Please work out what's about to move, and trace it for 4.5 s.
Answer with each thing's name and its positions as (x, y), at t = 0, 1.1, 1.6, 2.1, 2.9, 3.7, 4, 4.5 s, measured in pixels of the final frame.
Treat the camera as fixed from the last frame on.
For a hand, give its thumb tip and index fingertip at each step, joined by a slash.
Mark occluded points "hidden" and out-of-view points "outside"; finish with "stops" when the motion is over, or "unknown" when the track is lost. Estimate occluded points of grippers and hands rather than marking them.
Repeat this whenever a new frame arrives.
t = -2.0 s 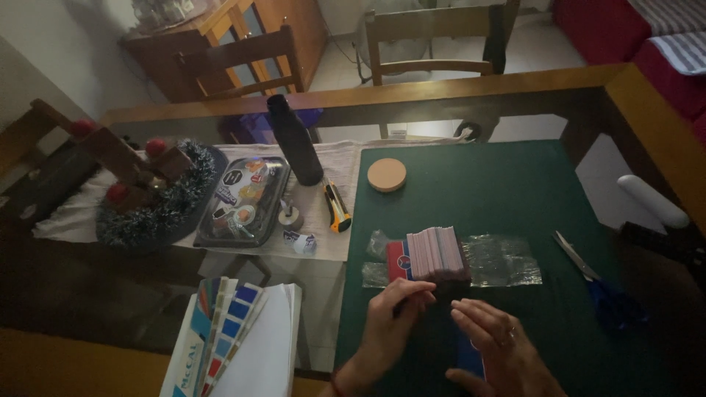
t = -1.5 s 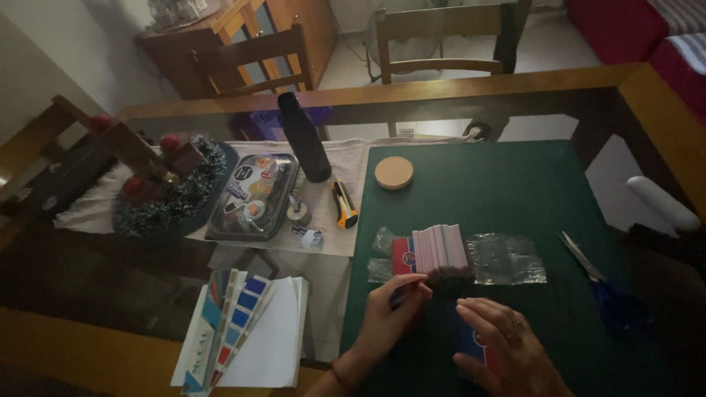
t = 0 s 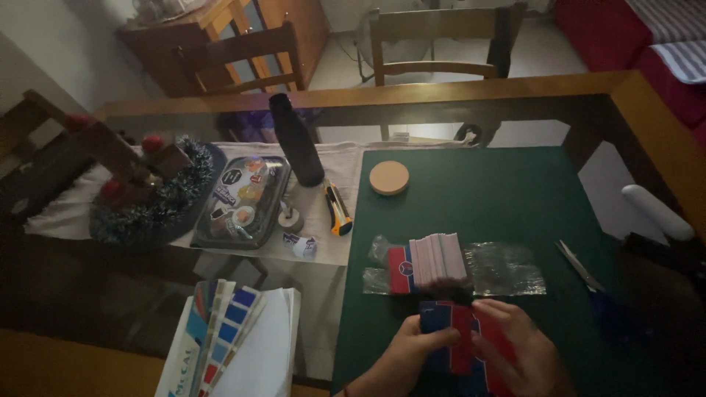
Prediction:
deck of red and blue cards: (446, 334) (439, 330) (433, 322) (445, 330) (452, 335) (449, 339) (430, 323) (432, 330)
left hand: (458, 327)/(461, 324) (454, 317)/(466, 318) (435, 308)/(444, 294) (456, 321)/(466, 314) (459, 324)/(462, 317) (466, 335)/(475, 325) (436, 300)/(444, 302) (443, 312)/(449, 299)
right hand: (476, 335)/(474, 300) (491, 326)/(477, 311) (499, 319)/(487, 308) (487, 324)/(483, 301) (477, 341)/(467, 328) (485, 330)/(474, 337) (493, 322)/(479, 327) (481, 336)/(488, 300)

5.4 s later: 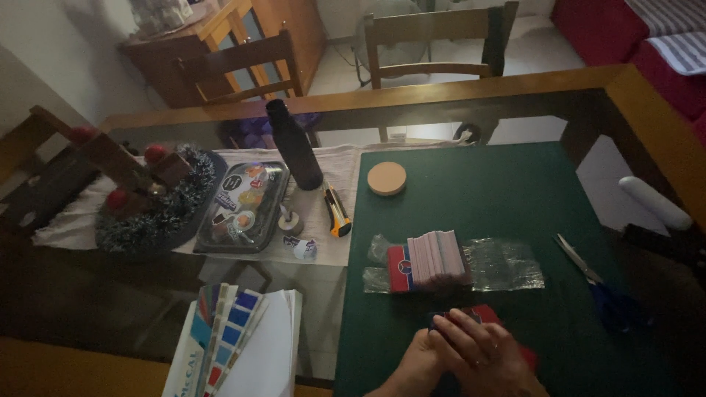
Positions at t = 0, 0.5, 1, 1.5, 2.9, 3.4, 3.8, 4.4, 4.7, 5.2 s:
deck of red and blue cards: (450, 333) (460, 345) (455, 337) (432, 316) (446, 332) (432, 318) (440, 325) (441, 326) (444, 327) (455, 336)
left hand: (467, 343)/(472, 336) (469, 344)/(482, 332) (469, 335)/(477, 322) (424, 295)/(447, 296) (458, 320)/(457, 317) (437, 307)/(432, 303) (448, 312)/(456, 310) (449, 312)/(457, 312) (453, 314)/(460, 314) (467, 339)/(480, 326)
right hand: (454, 384)/(433, 334) (464, 390)/(455, 314) (479, 338)/(477, 326) (492, 328)/(490, 335) (493, 325)/(472, 310) (489, 328)/(487, 336) (481, 332)/(494, 331) (482, 323)/(495, 327) (484, 320)/(485, 309) (472, 335)/(470, 340)

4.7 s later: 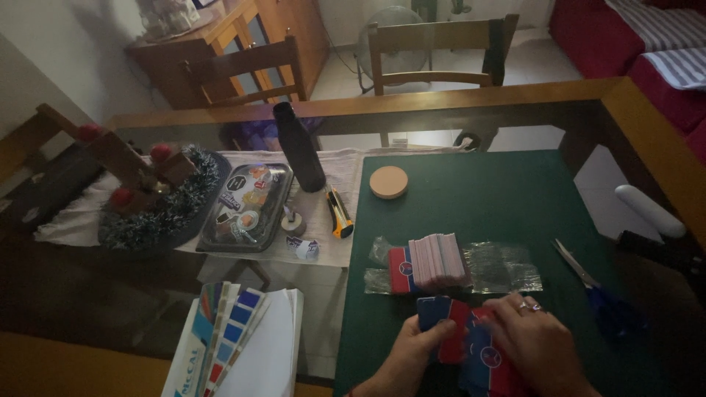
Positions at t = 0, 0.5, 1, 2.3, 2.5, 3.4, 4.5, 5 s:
deck of red and blue cards: (443, 329) (454, 337) (439, 332) (453, 340) (450, 341) (436, 329) (452, 341) (449, 336)
left hand: (452, 316)/(459, 316) (467, 340)/(479, 327) (444, 307)/(458, 318) (466, 337)/(474, 328) (467, 337)/(473, 328) (443, 312)/(452, 306) (466, 339)/(472, 327) (466, 341)/(469, 324)
right hand: (482, 323)/(484, 312) (471, 337)/(469, 343) (499, 318)/(482, 313) (475, 340)/(467, 339) (473, 347)/(467, 342) (486, 336)/(472, 326) (475, 344)/(467, 340) (482, 340)/(464, 315)

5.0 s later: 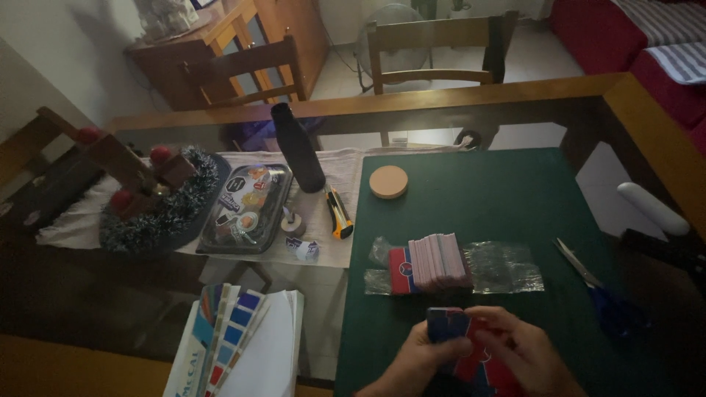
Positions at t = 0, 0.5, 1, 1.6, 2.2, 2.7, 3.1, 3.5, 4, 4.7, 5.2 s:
deck of red and blue cards: (450, 335) (435, 329) (431, 327) (430, 328) (438, 329) (453, 342) (452, 336) (435, 329) (442, 335) (443, 333) (449, 339)
left hand: (467, 340)/(470, 322) (436, 307)/(448, 302) (434, 307)/(443, 300) (432, 308)/(442, 301) (446, 317)/(453, 307) (467, 343)/(477, 333) (461, 328)/(470, 324) (439, 306)/(449, 305) (452, 321)/(455, 320) (458, 328)/(460, 321) (466, 344)/(470, 334)
right hand: (483, 339)/(465, 313) (487, 330)/(480, 317) outside/(450, 327) outside/(450, 326) (468, 362)/(458, 319) (472, 347)/(471, 342) (482, 339)/(471, 333) (509, 306)/(496, 319) (489, 330)/(496, 334) (492, 327)/(494, 333) (491, 331)/(485, 334)

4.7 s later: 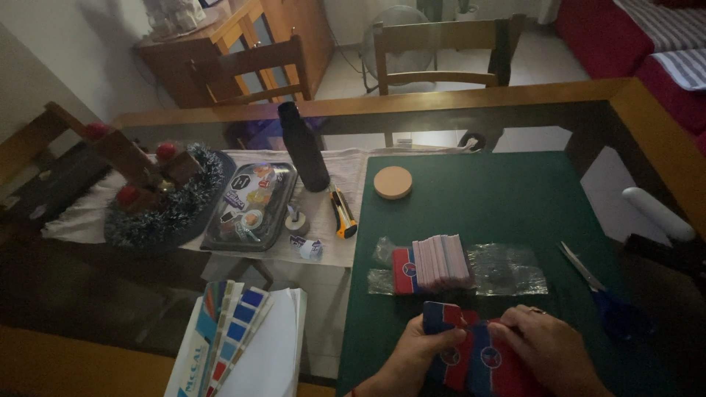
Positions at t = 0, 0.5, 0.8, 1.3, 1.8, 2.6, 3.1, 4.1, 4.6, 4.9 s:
left hand: (461, 327)/(462, 321) (468, 343)/(473, 334) (474, 346)/(480, 334) (463, 333)/(468, 327) (443, 307)/(452, 315) (457, 323)/(463, 317) (467, 338)/(470, 332) (450, 314)/(459, 311) (461, 322)/(465, 314) (458, 324)/(461, 318)
right hand: (494, 328)/(496, 334) (493, 331)/(487, 334) (481, 340)/(479, 349) (480, 351)/(469, 342) (500, 329)/(484, 323) (489, 321)/(486, 307) (476, 341)/(475, 341) (494, 332)/(486, 323) (492, 319)/(482, 318) (487, 327)/(478, 329)

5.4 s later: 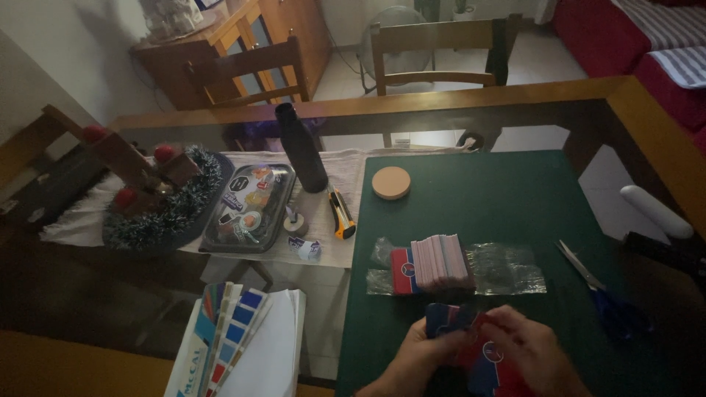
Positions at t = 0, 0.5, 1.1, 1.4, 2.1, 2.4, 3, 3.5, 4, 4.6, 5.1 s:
deck of red and blue cards: (449, 333) (434, 325) (453, 335) (452, 335) (464, 339) (460, 336) (446, 328) (442, 325) (449, 335) (452, 338) (447, 331)
left hand: (467, 330)/(471, 321) (443, 310)/(445, 303) (463, 331)/(466, 325) (466, 338)/(471, 331) (466, 328)/(477, 325) (462, 325)/(471, 324) (447, 304)/(458, 306) (439, 307)/(454, 308) (451, 316)/(462, 316) (457, 323)/(462, 318) (455, 317)/(459, 311)
right hand: (490, 328)/(475, 326) (498, 333)/(487, 314) (489, 323)/(487, 308) (482, 333)/(476, 335) (483, 337)/(474, 331) (482, 335)/(474, 327) (498, 321)/(482, 316) (487, 336)/(487, 322) (487, 324)/(483, 315) (487, 328)/(477, 324) (493, 327)/(480, 320)

